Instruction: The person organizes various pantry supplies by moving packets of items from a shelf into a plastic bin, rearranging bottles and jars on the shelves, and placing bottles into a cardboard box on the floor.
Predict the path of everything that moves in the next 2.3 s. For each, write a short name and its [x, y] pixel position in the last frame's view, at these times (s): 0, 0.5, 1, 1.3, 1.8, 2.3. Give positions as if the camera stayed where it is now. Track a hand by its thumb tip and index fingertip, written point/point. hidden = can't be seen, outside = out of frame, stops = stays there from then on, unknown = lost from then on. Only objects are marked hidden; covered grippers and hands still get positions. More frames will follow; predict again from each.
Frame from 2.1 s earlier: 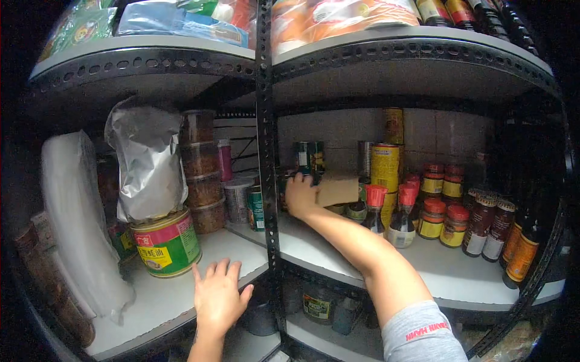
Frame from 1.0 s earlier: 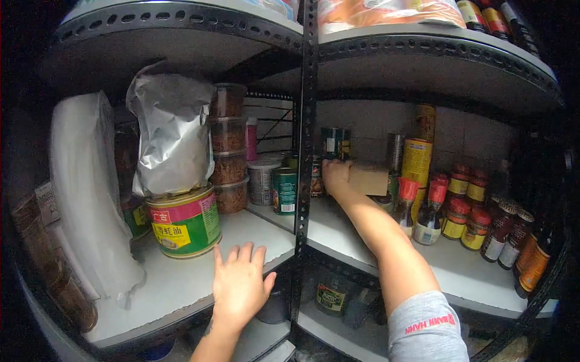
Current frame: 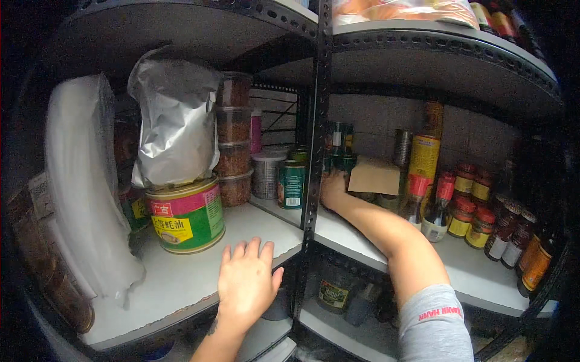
brown paper bag: [374, 176] [374, 176] [368, 159] [365, 129] [401, 330] [503, 333]
left hand: [278, 269]/[269, 245] [281, 268]/[272, 244] [277, 267]/[267, 246] [280, 264]/[271, 244] [291, 254]/[278, 216] [358, 195]/[337, 162]
right hand: [326, 182]/[328, 168] [315, 184]/[312, 171] [356, 147]/[359, 141] [374, 110]/[371, 101] [452, 349]/[429, 351] unknown

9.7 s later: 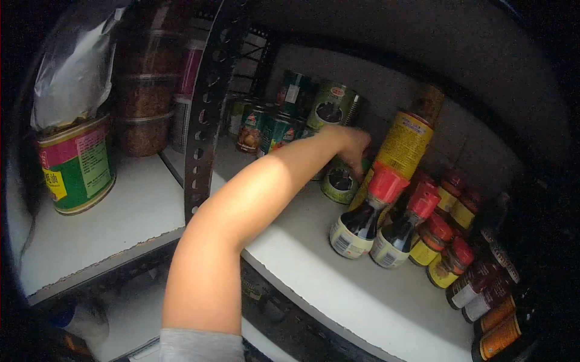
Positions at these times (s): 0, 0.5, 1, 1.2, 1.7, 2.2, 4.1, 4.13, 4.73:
brown paper bag: hidden hidden outside outside outside [309, 272] [303, 282] stops
green grass jelly can: [343, 178] [294, 170] [294, 155] stops
left hand: [354, 178]/[359, 149] [302, 166]/[315, 135] [380, 129]/[385, 105] [430, 311]/[456, 296] [350, 326]/[376, 317] [347, 228]/[327, 202] [341, 244]/[330, 200] [342, 244]/[330, 202] [345, 243]/[337, 203]

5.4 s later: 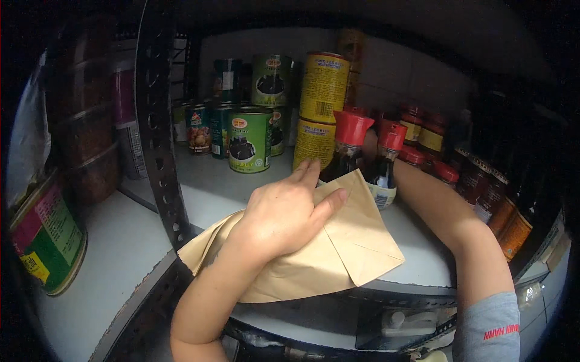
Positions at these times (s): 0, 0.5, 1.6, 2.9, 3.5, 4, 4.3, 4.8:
brown paper bag: [310, 253] [314, 253] [291, 240] [247, 194] [265, 234] [445, 326] stops
red-capped soy sauce bottle: [383, 167] [383, 167] [383, 167] [383, 167] [383, 167] [383, 167] [361, 161] [405, 183]
yellow can: [324, 87] [324, 87] hidden [310, 85] stops
left hand: [340, 192]/[305, 162] [344, 190]/[304, 165] [328, 173]/[280, 156] [274, 143]/[265, 139] [314, 123]/[305, 124] [424, 196]/[395, 128] [379, 174]/[341, 134] [415, 199]/[392, 161]

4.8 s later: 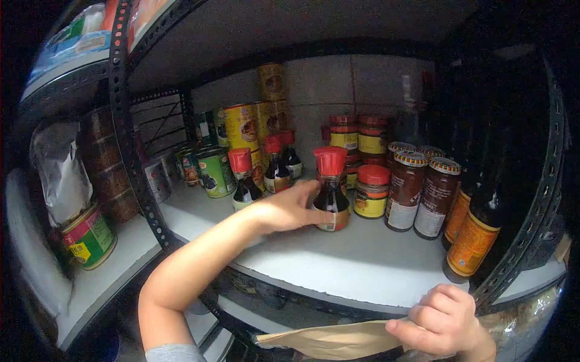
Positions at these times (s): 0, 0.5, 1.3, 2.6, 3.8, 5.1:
red-capped soy sauce bottle: [331, 192] [339, 192] [339, 192] [303, 183] [327, 164] [318, 150]
red-capped soy sauce bottle: [275, 166] [289, 156] [308, 148] hidden hidden hidden
left hand: [332, 207]/[323, 173] [316, 175]/[285, 158] [315, 145]/[322, 136] [332, 161]/[324, 150] [331, 119]/[326, 114] [292, 155]/[296, 117]
right hand: [404, 327]/[392, 324] [408, 337]/[402, 332] [418, 340]/[406, 337] [416, 334]/[408, 334] [411, 347]/[407, 342] [406, 330]/[401, 330]

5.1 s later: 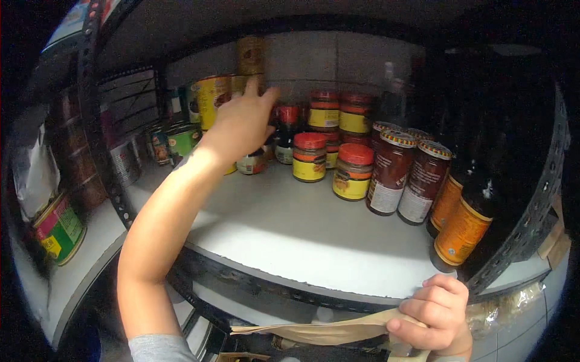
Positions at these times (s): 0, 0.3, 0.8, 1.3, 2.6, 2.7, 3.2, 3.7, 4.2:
brown paper bag: [326, 330] [326, 329] [326, 331] [322, 328] [395, 326] [387, 327] [393, 328] [346, 337] [352, 342]
red-lidded jar with yellow label: [353, 172] [353, 172] [353, 172] [340, 163] stops
bunch of brown sauce jars with striped lids: [407, 176] [407, 176] [407, 176] [407, 176] [389, 189] [382, 195] [291, 179] [275, 178] [275, 178]
large dark glass bottle: [391, 109] [391, 109] [391, 109] [391, 109] [391, 109] [391, 109] [391, 109] [391, 109] [386, 141]
left hand: [261, 130]/[267, 89] [354, 162]/[348, 125] [329, 172]/[336, 130] [347, 163]/[351, 136] [430, 180]/[423, 142] [412, 186]/[413, 144] [304, 172]/[314, 131] [410, 112]/[398, 91] [412, 110]/[396, 87]
right hand: [393, 320]/[389, 321] [394, 314]/[383, 318] [396, 313]/[385, 317] [389, 319]/[386, 320] [416, 325]/[419, 327] [406, 327]/[408, 331] [401, 332]/[400, 336] [400, 327]/[399, 327] [398, 333]/[397, 334]

